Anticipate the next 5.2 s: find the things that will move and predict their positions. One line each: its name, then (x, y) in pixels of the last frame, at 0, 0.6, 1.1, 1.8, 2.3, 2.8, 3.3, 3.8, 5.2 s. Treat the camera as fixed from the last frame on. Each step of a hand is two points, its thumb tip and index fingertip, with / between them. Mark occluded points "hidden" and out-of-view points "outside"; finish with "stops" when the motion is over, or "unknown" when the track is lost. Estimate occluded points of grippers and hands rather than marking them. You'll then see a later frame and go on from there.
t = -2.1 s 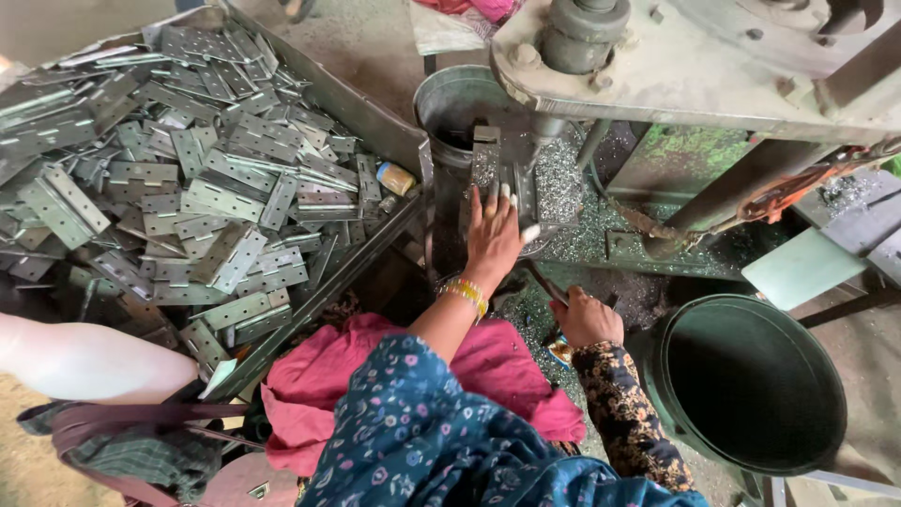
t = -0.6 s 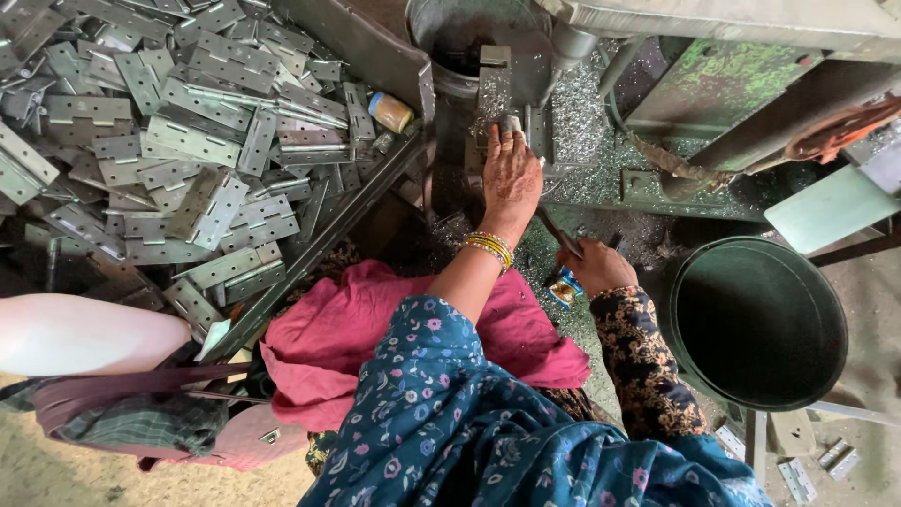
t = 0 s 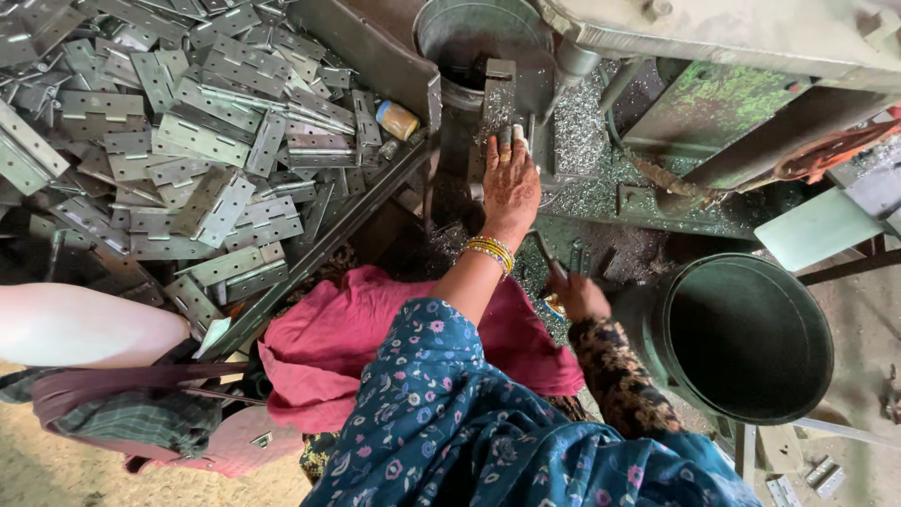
bent metal lever handle: (546, 253) (550, 255) (555, 254) (555, 255) (563, 234) (563, 227) (579, 249) (579, 249) (560, 235)
steel butt hinge: (521, 130) (524, 115) (527, 98) (528, 92) hidden hidden hidden hidden hidden
steel butt hinge: (321, 146) (321, 146) (321, 146) (321, 146) (321, 146) (303, 131) (285, 116) (266, 99) (529, 144)
left hand: (533, 164)/(519, 135) (536, 155)/(528, 136) (536, 135)/(524, 107) (539, 123)/(532, 98) (385, 123)/(387, 109) (353, 120)/(354, 120) (373, 162)/(360, 137) (244, 105)/(225, 101) (546, 189)/(542, 165)
right hand: (549, 271)/(566, 283) (546, 280)/(564, 288) (553, 279)/(570, 282) (553, 269)/(576, 281) (584, 257)/(600, 249) (589, 245)/(600, 243) (513, 249)/(520, 225) (542, 284)/(544, 265) (556, 256)/(572, 222)

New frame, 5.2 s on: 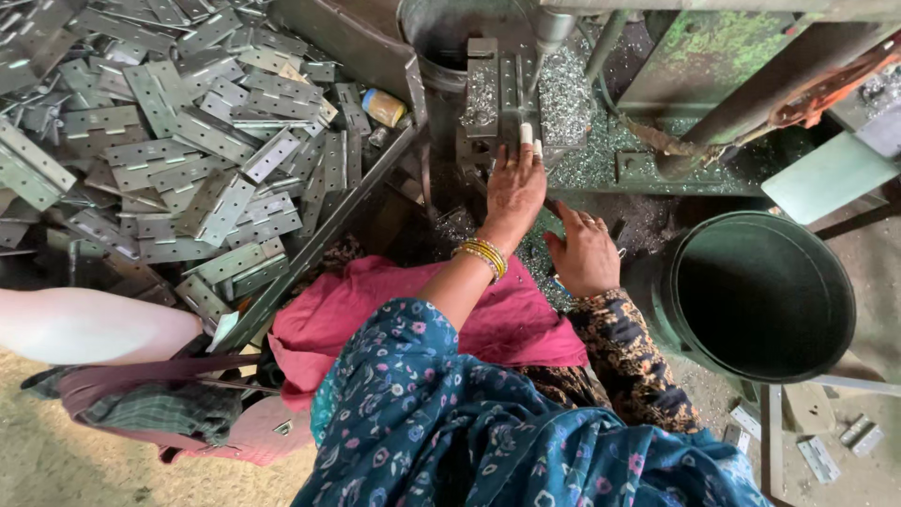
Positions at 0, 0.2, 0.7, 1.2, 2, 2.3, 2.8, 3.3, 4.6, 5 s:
bent metal lever handle: (555, 208) (557, 208) (547, 235) (551, 224) (552, 227) (552, 230) (560, 201) (557, 210) (551, 224) (551, 224)
steel butt hinge: (518, 120) (515, 108) (515, 87) (517, 75) (514, 53) (521, 61) (522, 105) (522, 99) (513, 93) (511, 89)
left hand: (540, 164)/(534, 140) (537, 172)/(515, 141) (522, 137)/(508, 117) (522, 131)/(511, 114) (519, 103)/(509, 75) (524, 90)/(513, 73) (522, 161)/(523, 140) (526, 143)/(516, 126) (520, 115)/(509, 100) (517, 119)/(507, 113)
right hand: (553, 229)/(567, 194) (566, 224)/(583, 197) (548, 258)/(564, 255) (554, 244)/(572, 243) (551, 247)/(573, 252) (552, 251)/(571, 253) (571, 219)/(590, 213) (569, 230)/(583, 221) (549, 238)/(569, 246) (547, 242)/(561, 247)

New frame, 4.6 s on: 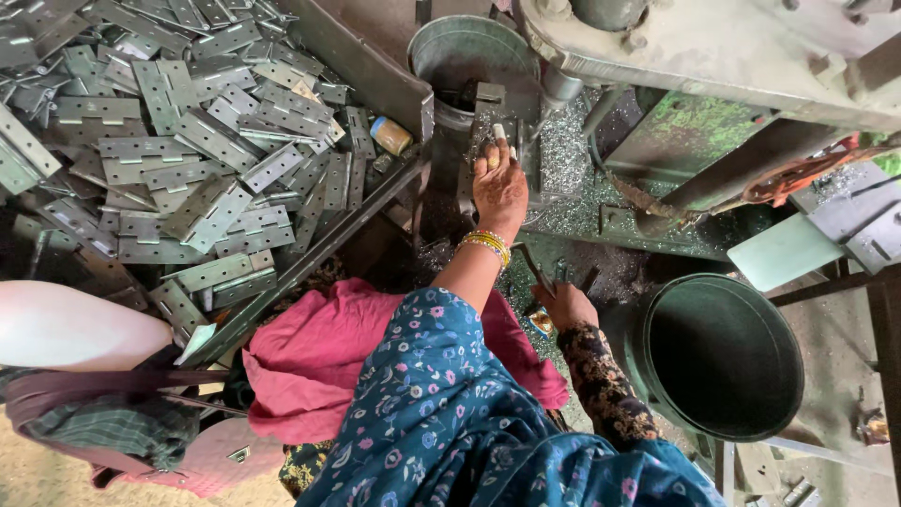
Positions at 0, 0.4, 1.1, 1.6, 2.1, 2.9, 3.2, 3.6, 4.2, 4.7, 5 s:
bent metal lever handle: (535, 270) (535, 270) (533, 270) (538, 261) (536, 267) (560, 225) (567, 225) (570, 226) (561, 228) (560, 260) (551, 260)
steel butt hinge: (512, 144) (512, 140) (511, 141) (514, 125) (516, 120) hidden hidden hidden hidden hidden hidden
steel butt hinge: (272, 168) (272, 168) (272, 168) (272, 168) (272, 168) (268, 158) (253, 150) (263, 148) (335, 158) (514, 154) (517, 125)
left hand: (519, 165)/(509, 150) (515, 169)/(506, 162) (514, 170)/(508, 155) (514, 157)/(508, 146) (518, 135)/(511, 126) (305, 171)/(284, 146) (290, 174)/(277, 161) (297, 185)/(281, 161) (343, 175)/(334, 153) (536, 214)/(526, 184) (534, 183)/(516, 160)
right hand: (533, 284)/(550, 293) (530, 287)/(542, 293) (531, 286)/(548, 295) (539, 286)/(556, 296) (538, 287)/(557, 294) (609, 205)/(606, 212) (621, 212)/(620, 216) (625, 213)/(621, 215) (613, 218)/(611, 220) (580, 268)/(589, 270) (556, 283)/(577, 282)

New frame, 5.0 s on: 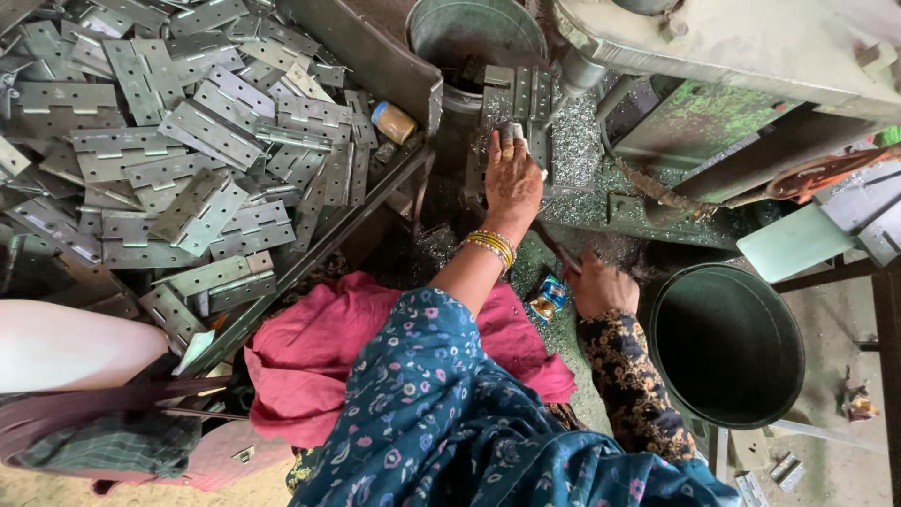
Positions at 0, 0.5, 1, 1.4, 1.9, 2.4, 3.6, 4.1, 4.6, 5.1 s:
bent metal lever handle: (558, 249) (545, 258) (542, 264) (541, 265) (552, 243) (552, 246) (551, 253) (543, 256) (557, 242) (562, 223)
steel butt hinge: (529, 110) (530, 100) (528, 98) (531, 101) (530, 146) (528, 133) (530, 107) (529, 99) hidden hidden
left hand: (543, 171)/(524, 145) (533, 162)/(522, 146) (534, 143)/(523, 118) (535, 127)/(527, 98) (519, 198)/(525, 186) (528, 187)/(519, 180) (532, 145)/(524, 146) (529, 137)/(518, 128) (420, 181)/(412, 152) (375, 188)/(353, 161)
right hand: (563, 273)/(583, 272) (549, 288)/(567, 289) (542, 284)/(560, 282) (544, 285)/(562, 288) (562, 267)/(580, 261) (558, 270)/(575, 259) (552, 281)/(568, 281) (551, 283)/(567, 282) (578, 253)/(594, 244) (598, 217)/(606, 225)

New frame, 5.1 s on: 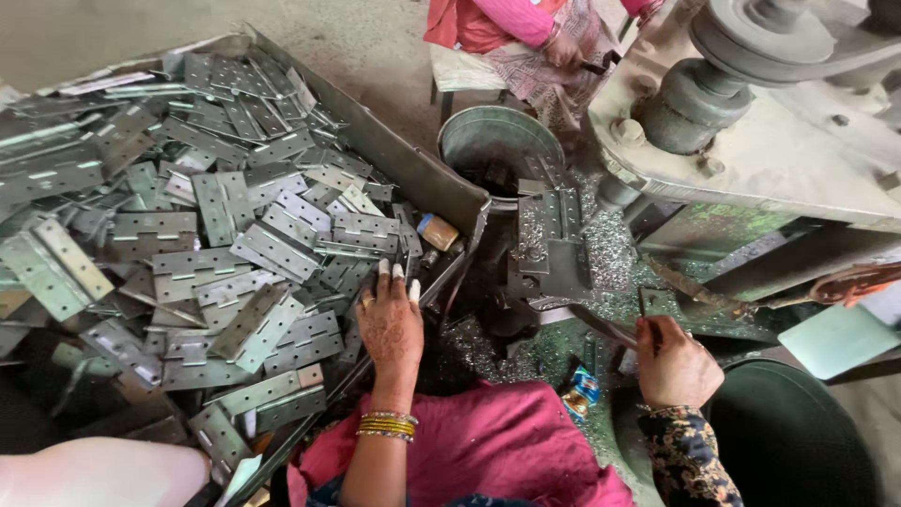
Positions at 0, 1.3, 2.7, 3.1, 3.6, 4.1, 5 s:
steel butt hinge: (400, 270) (474, 271) (454, 282) (454, 284) (456, 288) (454, 297) (455, 284)
left hand: (415, 292)/(394, 268) (454, 301)/(460, 280) (459, 314)/(456, 305) (452, 313)/(451, 306) (458, 321)/(451, 318) (463, 320)/(454, 321) (455, 313)/(450, 299)
right hand: (640, 320)/(648, 327) (605, 337)/(619, 311) (645, 328)/(648, 322) (642, 327)/(644, 321) (644, 325)/(649, 319) (614, 368)/(606, 339) (645, 312)/(651, 316)

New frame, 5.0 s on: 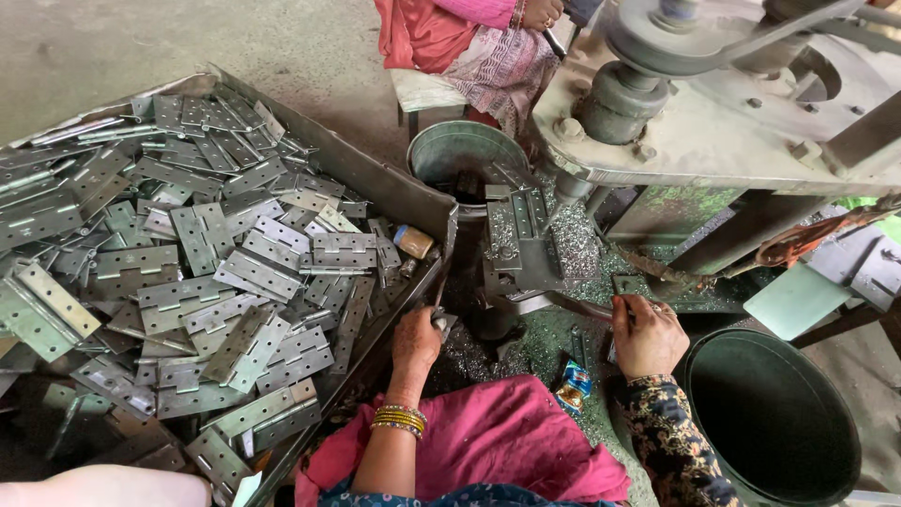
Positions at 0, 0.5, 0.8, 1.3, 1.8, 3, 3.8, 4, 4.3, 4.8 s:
bent metal lever handle: (580, 307) (582, 306) (608, 315) (608, 315) (608, 315) (608, 315) (608, 315) (608, 315) (608, 315) (589, 310)
steel butt hinge: (438, 293) (437, 292) (501, 303) hidden hidden hidden hidden hidden hidden (519, 253)
left hand: (440, 321)/(434, 308) (441, 323)/(436, 312) (487, 313)/(483, 320) (494, 353)/(491, 323) (489, 348)/(491, 321) (484, 331)/(480, 332) (452, 362)/(451, 370) (455, 359)/(454, 368) (442, 347)/(443, 348) (513, 279)/(519, 261)
right hand: (616, 297)/(622, 300) (623, 296)/(627, 299) (517, 347)/(511, 308) (456, 364)/(424, 330) (453, 369)/(426, 331) (469, 390)/(457, 363) (439, 480)/(436, 457) (447, 468)/(447, 448) (470, 478)/(468, 459) (597, 322)/(612, 312)

